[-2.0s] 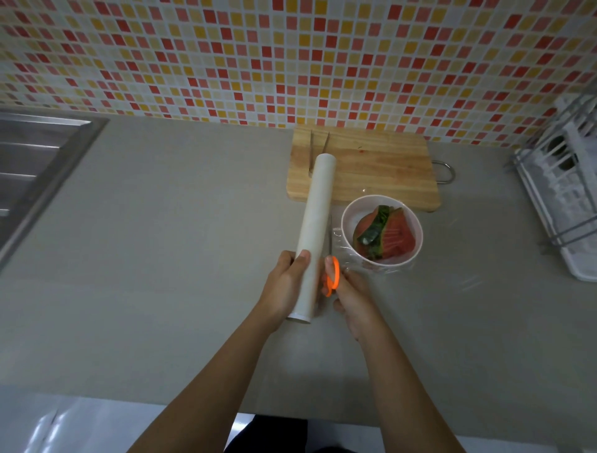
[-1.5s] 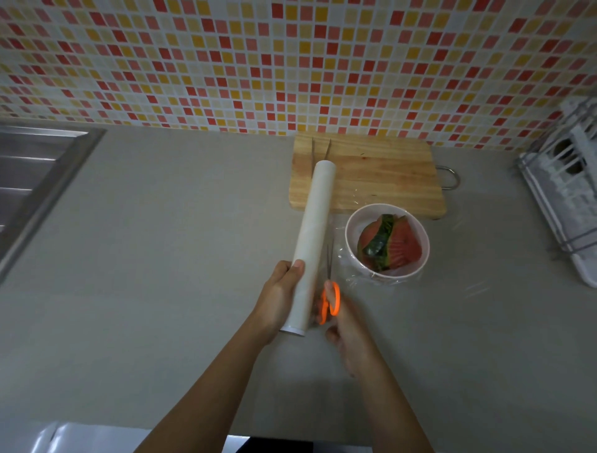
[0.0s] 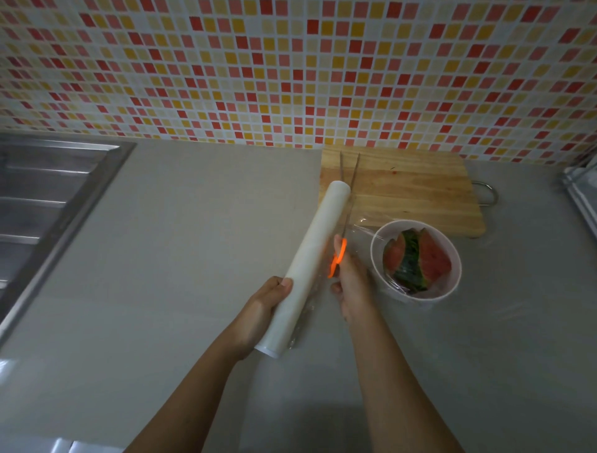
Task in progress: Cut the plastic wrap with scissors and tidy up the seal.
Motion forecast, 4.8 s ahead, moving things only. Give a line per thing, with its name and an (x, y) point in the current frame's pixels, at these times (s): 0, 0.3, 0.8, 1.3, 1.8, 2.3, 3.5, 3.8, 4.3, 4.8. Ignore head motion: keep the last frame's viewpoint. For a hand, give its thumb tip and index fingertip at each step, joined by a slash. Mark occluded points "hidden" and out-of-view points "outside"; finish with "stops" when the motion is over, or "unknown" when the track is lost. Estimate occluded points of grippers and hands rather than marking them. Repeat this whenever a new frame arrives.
roll of plastic wrap: (306, 268) (307, 265) (302, 267) (270, 277) stops
orange-handled scissors: (341, 244) (344, 268) (347, 232) (333, 215) (324, 291) (316, 309) (337, 326) stops
white bowl of watermelon slices: (416, 261) (416, 261) (416, 261) (416, 261) (416, 261) (416, 261) (414, 294) stops
left hand: (288, 276)/(292, 285) (289, 273)/(293, 283) (283, 280)/(291, 292) (254, 287)/(274, 304) (262, 294)/(267, 287) (258, 300)/(257, 292) (384, 242)/(387, 267) (369, 249)/(368, 265) (384, 246)/(377, 257) (379, 239)/(377, 253)
right hand: (333, 240)/(329, 264) (336, 264)/(329, 280) (339, 225)/(333, 247) (326, 208)/(322, 228) (320, 298)/(330, 304) (307, 318)/(318, 314) (476, 253)/(450, 287) (446, 244)/(442, 262) (445, 234)/(424, 256) (440, 236)/(427, 251)

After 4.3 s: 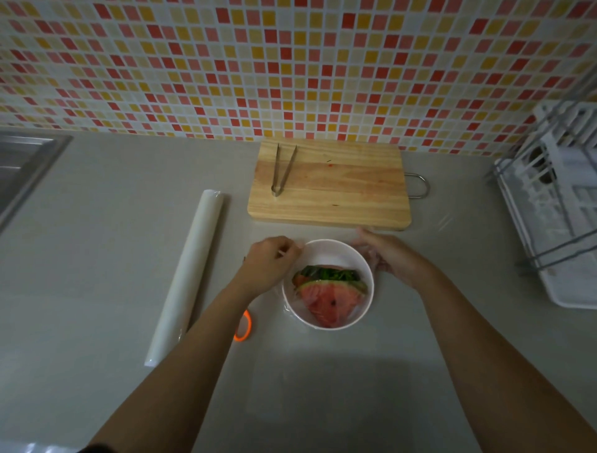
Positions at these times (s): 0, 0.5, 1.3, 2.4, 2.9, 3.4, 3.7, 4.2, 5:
left hand: (299, 240)/(297, 250) (294, 234)/(291, 247) (301, 239)/(298, 251) (291, 241)/(296, 252) (295, 249)/(291, 228) (280, 233)/(281, 239) (309, 216)/(316, 257) (308, 242)/(315, 260) (287, 226)/(310, 235)
right hand: (356, 227)/(344, 249) (358, 229)/(344, 244) (342, 233)/(336, 243) (339, 232)/(333, 238) (341, 240)/(341, 232) (409, 229)/(390, 243) (364, 258)/(353, 274) (367, 236)/(341, 250) (366, 243)/(344, 242)

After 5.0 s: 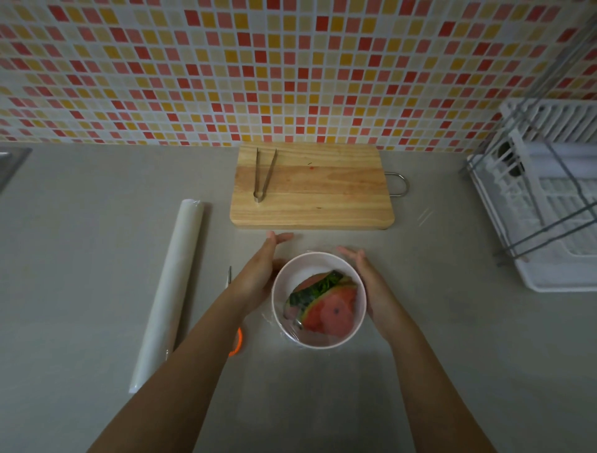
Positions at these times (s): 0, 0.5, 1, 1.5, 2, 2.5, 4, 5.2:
white bowl of watermelon slices: (319, 300) (318, 299) (318, 300) (318, 301) (324, 302) (324, 290) (317, 282) (315, 280)
left hand: (273, 232)/(297, 240) (283, 238)/(318, 252) (285, 240)/(302, 252) (295, 242)/(321, 247) (281, 250)/(295, 244) (281, 248)/(310, 250) (256, 272)/(290, 256) (250, 261)/(266, 257)
right hand: (354, 245)/(331, 244) (352, 241)/(319, 254) (364, 240)/(339, 266) (362, 250)/(328, 245) (410, 275)/(389, 257) (372, 267)/(356, 248) (367, 249)/(336, 248) (388, 255)/(383, 234)

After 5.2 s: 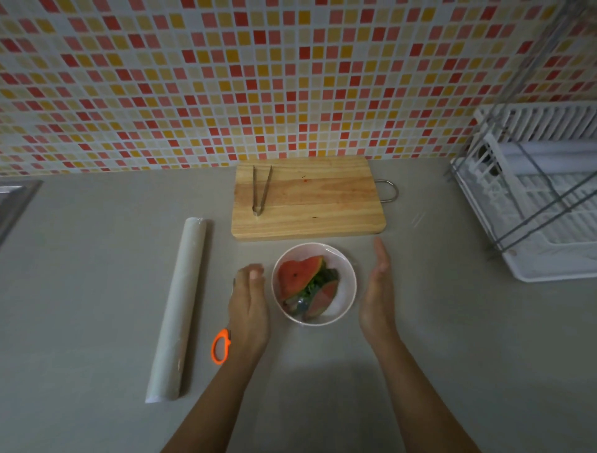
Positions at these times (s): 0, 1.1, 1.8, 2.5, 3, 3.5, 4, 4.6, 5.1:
left hand: (252, 269)/(267, 266) (291, 243)/(313, 253) (286, 230)/(295, 255) (235, 250)/(264, 248) (280, 250)/(293, 259) (271, 238)/(294, 240) (284, 237)/(309, 250) (234, 272)/(239, 256) (261, 274)/(284, 263)
right hand: (379, 255)/(375, 237) (341, 236)/(312, 254) (348, 237)/(335, 277) (356, 238)/(346, 243) (329, 239)/(315, 246) (342, 234)/(317, 242) (335, 231)/(310, 259) (368, 268)/(355, 272) (346, 258)/(327, 254)

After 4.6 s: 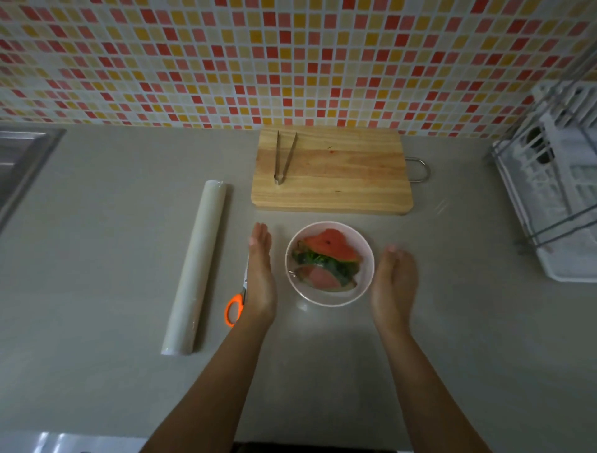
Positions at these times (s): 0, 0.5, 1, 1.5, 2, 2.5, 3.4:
left hand: (254, 241)/(259, 225) (280, 245)/(304, 236) (269, 246)/(286, 237) (287, 249)/(306, 250) (289, 234)/(311, 244) (280, 221)/(310, 231) (260, 241)/(300, 249)
right hand: (393, 250)/(378, 254) (371, 238)/(350, 232) (379, 240)/(353, 242) (371, 233)/(344, 240) (373, 231)/(344, 239) (381, 231)/(348, 239) (411, 250)/(361, 252)

